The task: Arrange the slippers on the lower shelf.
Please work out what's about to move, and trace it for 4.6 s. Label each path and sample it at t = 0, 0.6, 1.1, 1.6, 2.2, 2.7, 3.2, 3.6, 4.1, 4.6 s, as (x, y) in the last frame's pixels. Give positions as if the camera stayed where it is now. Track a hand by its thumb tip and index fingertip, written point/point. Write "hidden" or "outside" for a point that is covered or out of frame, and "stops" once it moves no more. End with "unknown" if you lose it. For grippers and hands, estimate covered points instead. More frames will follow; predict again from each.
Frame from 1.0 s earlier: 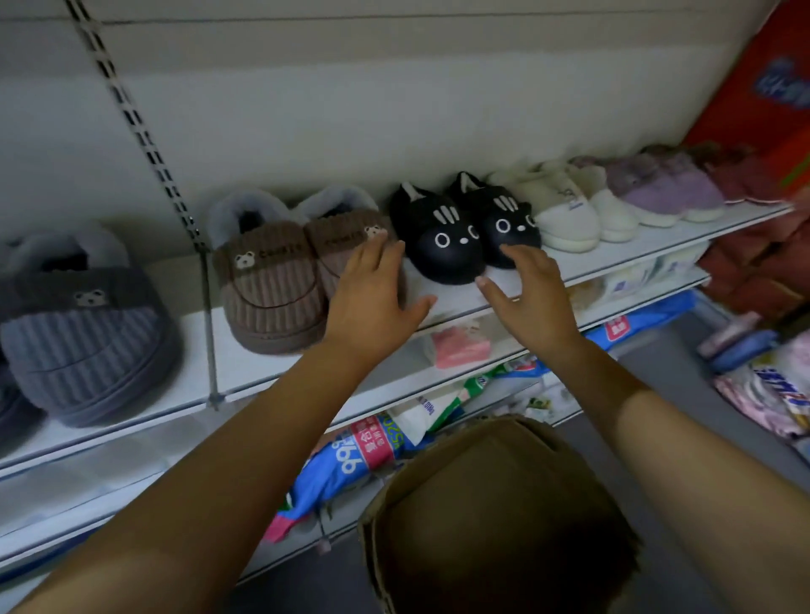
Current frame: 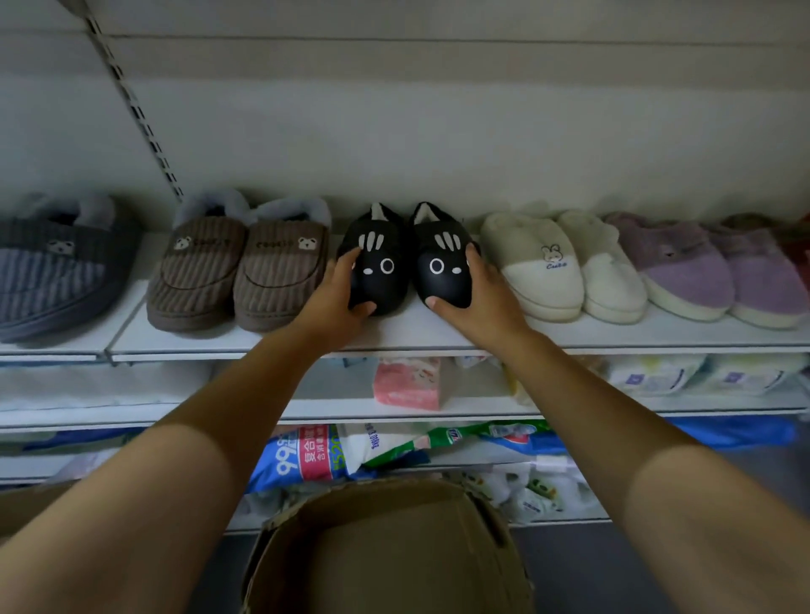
purple ribbed slipper: (675, 265) (675, 265) (675, 265) (675, 265) (675, 265) (687, 262) (673, 264) (701, 256) (697, 266) (697, 266)
purple ribbed slipper: (759, 275) (759, 275) (759, 275) (759, 275) (759, 275) (779, 268) (765, 264) outside stops
left hand: (369, 309)/(355, 252) (535, 308)/(509, 255) (582, 315)/(542, 276) (548, 316)/(527, 281) (553, 319)/(539, 288) (736, 312)/(706, 263) (728, 310)/(666, 260) (768, 294)/(720, 247) outside outside
right hand: (427, 299)/(470, 247) (606, 300)/(633, 271) (609, 308)/(624, 279) (606, 308)/(612, 274) (616, 307)/(622, 277) (789, 290)/(795, 265) (761, 312)/(763, 267) outside outside outside

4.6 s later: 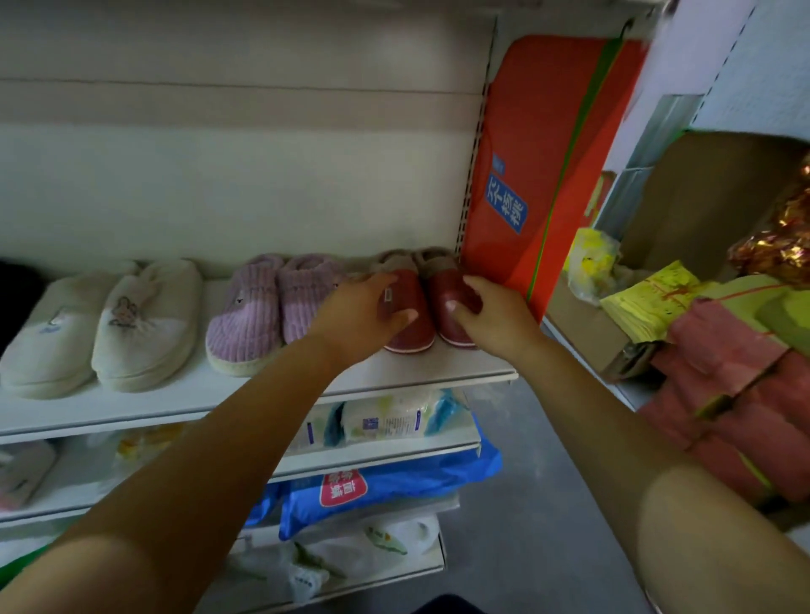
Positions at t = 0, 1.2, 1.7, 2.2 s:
left hand: (416, 313)/(397, 275) outside outside outside
right hand: (450, 303)/(463, 274) outside outside outside

